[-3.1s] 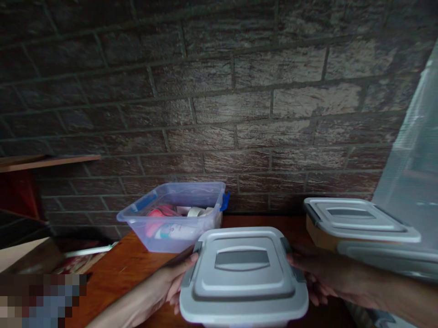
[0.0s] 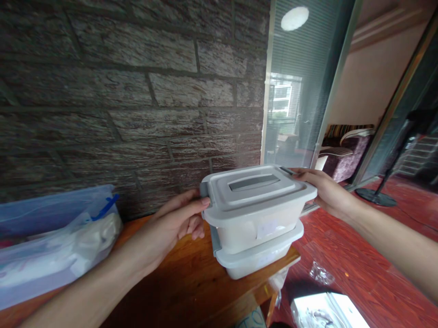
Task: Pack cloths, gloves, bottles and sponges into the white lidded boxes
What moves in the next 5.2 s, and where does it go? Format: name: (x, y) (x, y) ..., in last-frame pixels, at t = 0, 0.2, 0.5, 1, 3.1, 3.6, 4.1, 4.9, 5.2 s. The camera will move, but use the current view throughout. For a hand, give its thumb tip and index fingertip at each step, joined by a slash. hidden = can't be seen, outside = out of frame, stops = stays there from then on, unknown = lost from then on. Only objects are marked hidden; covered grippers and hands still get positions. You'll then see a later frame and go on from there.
white lidded box with grey latches: (257, 206) (259, 206) (261, 205) (259, 205) (272, 209) stops
small white plastic box: hidden hidden hidden hidden (212, 200) (179, 222) (118, 280) (116, 270) (121, 265)
small white lid with grey handle: hidden hidden hidden hidden (213, 185) (186, 197) (145, 233) (154, 227) (157, 227)
left hand: (212, 201)/(210, 206) (212, 203)/(211, 208) (214, 202)/(214, 204) (207, 205)/(210, 205) (211, 191)/(214, 200) (153, 210)/(157, 217) (69, 258)/(81, 266) (72, 285)/(94, 258) (80, 287)/(96, 258)
right hand: (293, 178)/(287, 176) (293, 179)/(287, 175) (296, 180)/(288, 172) (304, 172)/(292, 178) unknown

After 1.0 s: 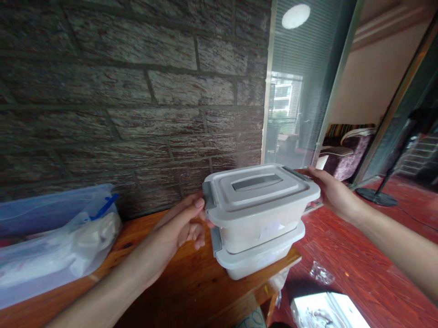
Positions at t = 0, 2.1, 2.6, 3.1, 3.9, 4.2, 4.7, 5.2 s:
white lidded box with grey latches: (259, 205) (273, 209) stops
small white plastic box: hidden (213, 200) (182, 221) (128, 276) (130, 269) (135, 265) (139, 265) (143, 267)
small white lid with grey handle: hidden (210, 185) (180, 198) (132, 237) (139, 229) (143, 228) (146, 228) (149, 228)
left hand: (206, 205)/(210, 206) (211, 190)/(214, 200) (152, 210)/(156, 217) (66, 259)/(79, 266) (70, 287)/(93, 259) (78, 288)/(95, 259) (80, 288)/(99, 261) (81, 291)/(96, 261)

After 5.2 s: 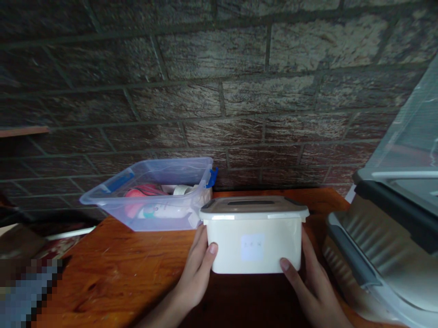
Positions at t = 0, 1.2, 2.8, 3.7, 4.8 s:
small white plastic box: (254, 242) (255, 245) (256, 251) (238, 278) (240, 273)
small white lid with grey handle: (254, 206) (255, 206) (255, 217) (239, 249) (239, 249)
left hand: (213, 243)/(215, 220) (214, 245)/(218, 223) (223, 255)/(220, 226) (164, 244)/(177, 253) (190, 232)/(194, 218)

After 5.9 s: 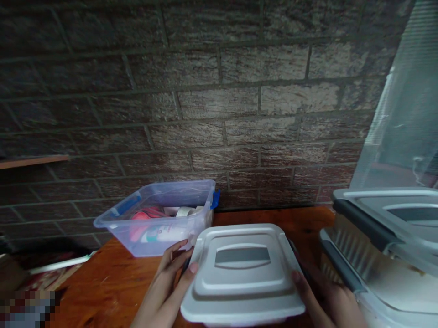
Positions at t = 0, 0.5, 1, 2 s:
small white plastic box: (243, 296) (242, 258) stops
small white lid with grey handle: (242, 266) (245, 263) (322, 144) outside
left hand: (193, 266)/(199, 250) (177, 271)/(190, 239) (229, 182)/(219, 136) (370, 203)/(409, 206)
right hand: (297, 283)/(294, 265) (316, 288)/(302, 251) outside outside

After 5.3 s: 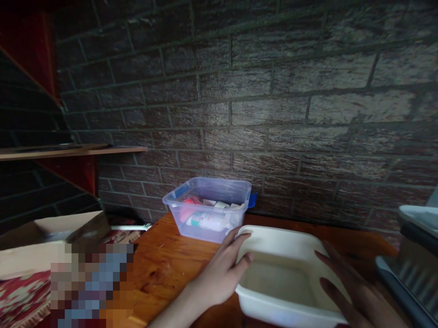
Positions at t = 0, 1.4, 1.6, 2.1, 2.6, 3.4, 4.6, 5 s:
small white plastic box: (287, 278) (272, 267) stops
pink cloth with grey trim: (190, 207) (193, 204) (193, 193) (225, 185) (246, 182) (271, 233) (289, 242) (288, 232)
left hand: (252, 255)/(253, 235) (204, 189)/(204, 185) (203, 180)/(202, 176) (227, 173)/(224, 172) (247, 172)/(237, 182) (291, 203)/(278, 218) (280, 206)/(266, 207) (257, 183)/(253, 195)
right hand: (330, 287)/(319, 252) (203, 201)/(204, 198) (206, 190)/(208, 185) (232, 169)/(235, 166) (265, 164)/(267, 166) (303, 200)/(299, 204) (335, 201)/(328, 206) (353, 200)/(341, 201)

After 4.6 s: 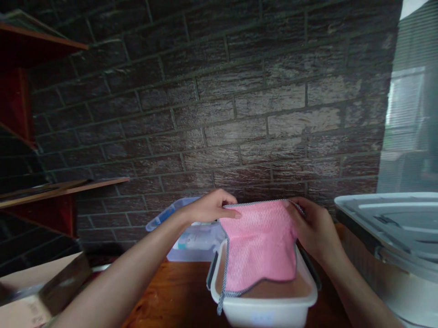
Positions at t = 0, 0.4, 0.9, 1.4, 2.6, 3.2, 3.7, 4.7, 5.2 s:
pink cloth with grey trim: (259, 246) (257, 238) (262, 214) (259, 211) (248, 204) (256, 208) (256, 208) (255, 206) (260, 238)
left hand: (243, 216)/(235, 219) (224, 199)/(224, 210) (224, 185)/(224, 191) (218, 176)/(218, 181) (212, 170)/(212, 175) (214, 172)/(214, 178) (215, 173)/(213, 180) (212, 170)/(213, 177) (229, 245)/(235, 225)
right hand: (284, 204)/(284, 209) (297, 201)/(292, 203) (304, 188)/(302, 188) (300, 183)/(300, 182) (296, 182)/(298, 198) (301, 183)/(302, 192) (302, 184)/(302, 194) (307, 191)/(306, 197) (279, 200)/(283, 200)

